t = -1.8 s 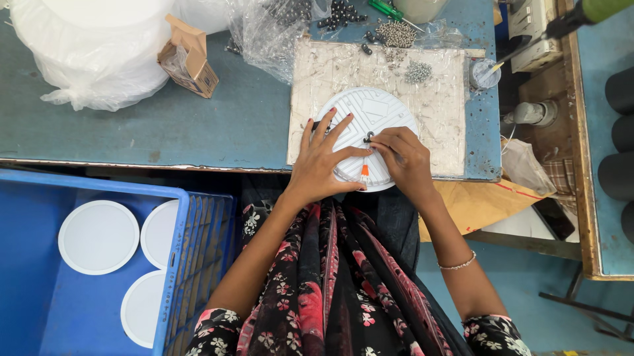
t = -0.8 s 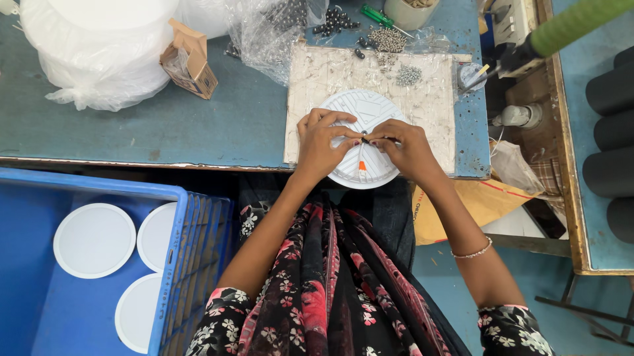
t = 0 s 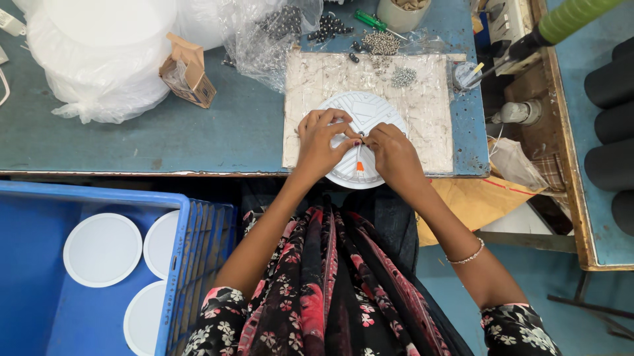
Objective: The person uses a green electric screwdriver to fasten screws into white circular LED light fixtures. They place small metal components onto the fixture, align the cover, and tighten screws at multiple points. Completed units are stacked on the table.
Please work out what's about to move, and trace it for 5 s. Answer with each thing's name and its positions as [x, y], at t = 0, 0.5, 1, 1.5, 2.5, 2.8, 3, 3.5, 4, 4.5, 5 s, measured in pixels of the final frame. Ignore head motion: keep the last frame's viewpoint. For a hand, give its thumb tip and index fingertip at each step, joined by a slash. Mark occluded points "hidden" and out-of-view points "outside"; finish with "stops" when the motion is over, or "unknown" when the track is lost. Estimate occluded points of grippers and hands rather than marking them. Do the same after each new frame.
green electric screwdriver: [565, 22] [565, 22] outside [472, 52] [433, 46] [434, 43] [420, 41] [409, 39] [402, 36] [407, 32] [395, 31]
left hand: [358, 144]/[355, 137] [357, 143]/[359, 139] [356, 142]/[358, 137] [356, 142]/[358, 137] [357, 140]/[361, 135] [358, 144]/[360, 137] [358, 146]/[359, 137] [359, 145]/[360, 136] [359, 145]/[359, 136] [360, 159]/[358, 137] [350, 182]/[355, 133]
right hand: [372, 145]/[370, 143] [530, 51]/[572, 30] outside [591, 77]/[492, 46] [496, 87]/[439, 63] [529, 75]/[455, 50] [521, 74]/[448, 48] [517, 76]/[444, 49] [487, 67]/[431, 51] [489, 57]/[425, 43] [487, 57]/[427, 43]

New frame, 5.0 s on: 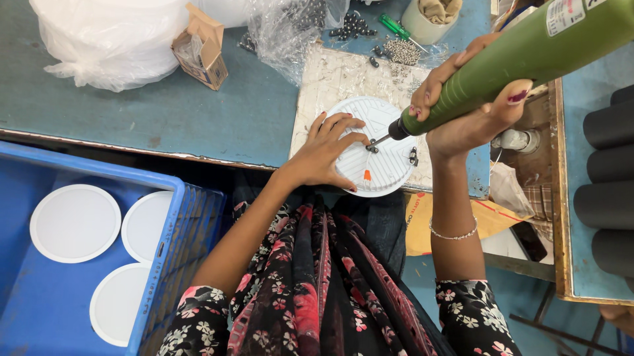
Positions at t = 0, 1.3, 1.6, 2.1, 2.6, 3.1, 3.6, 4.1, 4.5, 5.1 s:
white round LED light fixture: [369, 146] [369, 145] [368, 146] [370, 145] [369, 147] [370, 147] [371, 144] [368, 146] [369, 146] [351, 142]
green electric screwdriver: [507, 61] [487, 60] [509, 60] [500, 65] [519, 73] [517, 75] [515, 81] [513, 67] [508, 66] [495, 52]
small black cable clip: [372, 147] [373, 148] [372, 148] [372, 148] [372, 147] [372, 147] [372, 147] [372, 147] [372, 147] [355, 143]
left hand: [352, 192]/[365, 144] [353, 191]/[366, 143] [352, 192]/[366, 145] [354, 190]/[366, 144] [353, 190]/[364, 129] [354, 191]/[365, 129] [354, 136]/[359, 114] [341, 137]/[356, 120] [342, 137]/[357, 120] [347, 195]/[361, 163]
right hand: [525, 94]/[461, 68] [509, 93]/[446, 69] [536, 92]/[469, 64] [510, 101]/[451, 75] [561, 105]/[480, 79] [540, 108]/[476, 76] [528, 131]/[457, 87] [536, 106]/[467, 75] [532, 105]/[459, 77] [572, 51]/[501, 35]

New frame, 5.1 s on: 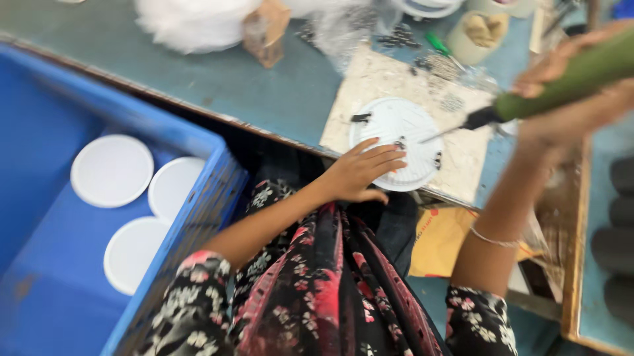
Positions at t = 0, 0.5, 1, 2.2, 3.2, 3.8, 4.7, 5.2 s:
white round LED light fixture: [395, 143] [365, 90] [19, 147] [115, 206] stops
green electric screwdriver: [567, 82] hidden hidden outside stops
white round LED light fixture: hidden hidden hidden hidden outside [411, 137] [421, 108] [410, 147]
left hand: [381, 192]/[402, 163] [342, 96]/[337, 73] [48, 152]/[20, 148] [29, 129]/outside outside [371, 160]/[396, 146] outside outside
right hand: outside/[583, 60] [519, 151]/[523, 139] [450, 168]/[449, 165] [444, 160]/[448, 160] [456, 157]/[457, 159] [456, 167]/[455, 163] [450, 140]/[444, 142] [441, 179]/[433, 178]

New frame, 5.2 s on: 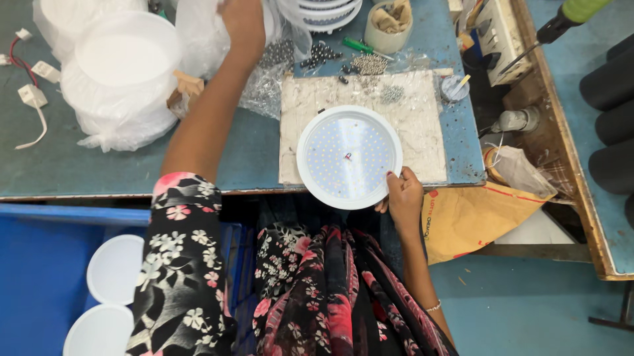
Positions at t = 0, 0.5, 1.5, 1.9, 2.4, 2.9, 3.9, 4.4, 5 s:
white round LED light fixture: [350, 157] [351, 157] [353, 155] [358, 157] [380, 162] [376, 165] [357, 151] [361, 156] [368, 189]
white round diffuser cover: hidden [331, 48] [396, 193] [393, 218] [373, 206] [367, 199] [357, 151] [361, 156] [366, 201]
left hand: [241, 12]/outside [274, 6]/outside [328, 131]/[309, 121] [350, 131]/[334, 129] [351, 170]/[352, 159] [369, 178]/[369, 152] [331, 132]/[329, 105] [337, 145]/[328, 106] [368, 202]/[370, 155]
right hand: [390, 173]/[384, 174] [395, 180]/[427, 154] [431, 215]/[435, 201] [431, 241]/[431, 235] [408, 228]/[405, 216] [400, 215]/[395, 204] [390, 178]/[392, 159] [394, 181]/[396, 163] [386, 176]/[383, 171]

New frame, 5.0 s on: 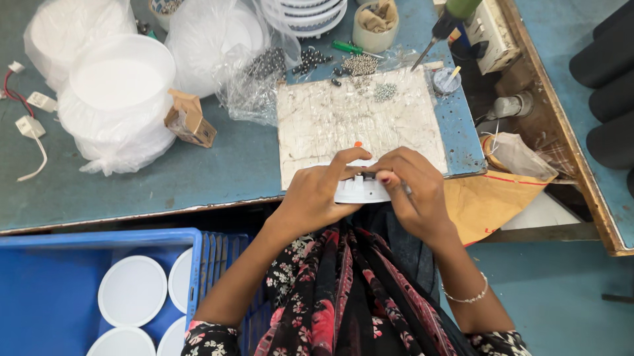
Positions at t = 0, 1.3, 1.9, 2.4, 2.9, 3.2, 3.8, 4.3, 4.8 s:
green electric screwdriver: [458, 10] [458, 10] [458, 10] [458, 10] [458, 10] [458, 10] [458, 10] outside [554, 39]
white round LED light fixture: [362, 186] [358, 181] [360, 181] [361, 182] [356, 182] [356, 180] [370, 179] [381, 181] [379, 179]
white round diffuser cover: [361, 199] [363, 199] [364, 199] [364, 199] [357, 198] [357, 196] [372, 192] [382, 195] [381, 192]
left hand: [364, 199]/[361, 152] [352, 207]/[360, 180] [356, 206]/[363, 180] [357, 205]/[364, 179] [370, 201]/[373, 169] [373, 198]/[380, 165] [374, 195]/[383, 167] [376, 200]/[387, 174] [376, 197]/[385, 172]
right hand: [378, 172]/[375, 167] [386, 114]/[379, 115] [402, 116]/[403, 117] [409, 129]/[406, 125] [375, 190]/[369, 189] [379, 190]/[391, 192] [415, 148]/[412, 144] outside outside

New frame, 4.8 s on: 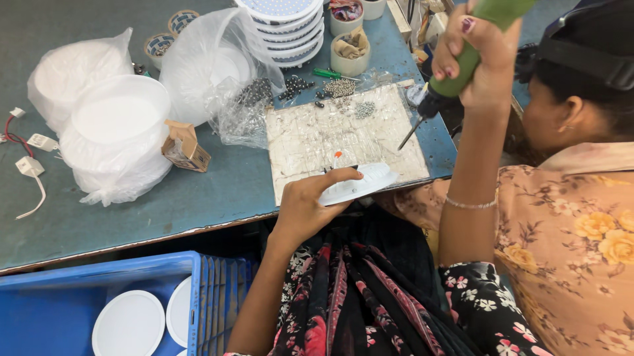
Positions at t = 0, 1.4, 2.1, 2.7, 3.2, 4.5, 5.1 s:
green electric screwdriver: [470, 49] [471, 143] [473, 142] [495, 131] [519, 55] [476, 7] [476, 7]
white round LED light fixture: [352, 183] [344, 184] [343, 185] [345, 180] [348, 183] [326, 151] [342, 174]
white round diffuser cover: [355, 195] [347, 199] [346, 198] [349, 193] [351, 195] [326, 151] [339, 192]
left hand: [352, 201]/[356, 175] [352, 201]/[357, 178] [351, 199]/[358, 175] [354, 195]/[356, 172] [350, 199]/[339, 154] [282, 158]/[279, 140] [331, 189]/[338, 149]
right hand: [474, 20]/[469, 20] [596, 154]/[515, 108] [585, 156]/[505, 103] [568, 112]/[480, 116] [592, 64]/[477, 49] [388, 156]/[383, 138] [359, 191]/[338, 162]

